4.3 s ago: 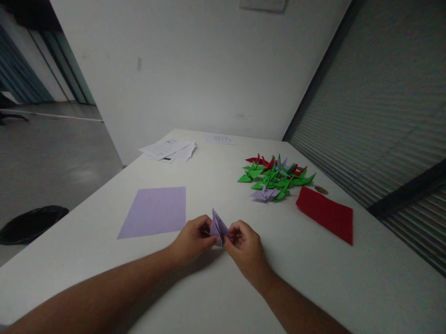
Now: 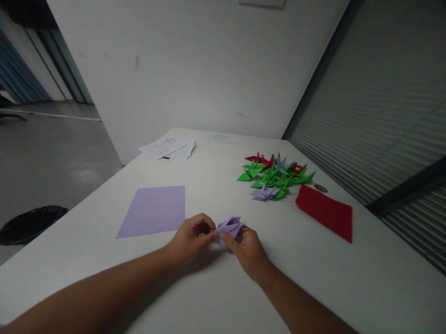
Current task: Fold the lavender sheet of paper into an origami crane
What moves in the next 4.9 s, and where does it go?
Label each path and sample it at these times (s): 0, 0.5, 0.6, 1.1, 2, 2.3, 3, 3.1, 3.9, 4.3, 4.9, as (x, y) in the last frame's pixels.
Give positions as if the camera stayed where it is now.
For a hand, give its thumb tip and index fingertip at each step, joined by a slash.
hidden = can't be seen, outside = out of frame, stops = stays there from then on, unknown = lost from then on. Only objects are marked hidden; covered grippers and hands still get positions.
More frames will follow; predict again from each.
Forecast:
partly folded lavender paper crane: (229, 229) (224, 233) (224, 233) (222, 239) (218, 244) (219, 242) (219, 244) stops
right hand: (221, 232)/(218, 229) (218, 235)/(218, 237) (218, 236)/(217, 237) (215, 239)/(215, 243) (211, 246)/(214, 247) (212, 245)/(215, 246) (213, 248)/(213, 247) (213, 249)/(213, 248) stops

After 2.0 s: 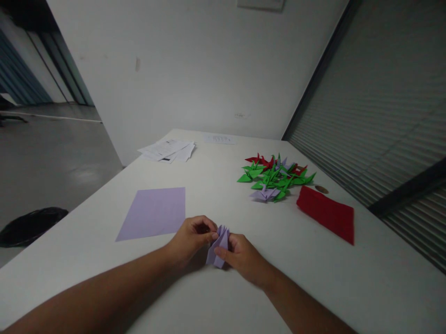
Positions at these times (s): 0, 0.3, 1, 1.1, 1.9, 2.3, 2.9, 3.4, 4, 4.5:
partly folded lavender paper crane: (219, 247) (220, 245) (219, 247) (219, 248) (219, 249) (219, 250) (219, 249) (219, 249) (218, 248) (223, 233)
left hand: (220, 236)/(214, 234) (217, 237)/(212, 231) (220, 237)/(215, 230) (220, 237)/(215, 231) (220, 243)/(216, 234) (217, 242)/(216, 235) (221, 240)/(216, 240) (219, 232)/(213, 238) (217, 230)/(215, 223) (222, 243)/(216, 228)
right hand: (212, 249)/(215, 250) (213, 247)/(216, 249) (213, 251)/(213, 250) (214, 252)/(213, 250) (214, 252)/(215, 251) (213, 253)/(213, 251) (214, 254)/(213, 252) (214, 254)/(215, 253) (213, 252)/(215, 253) (217, 241)/(214, 232)

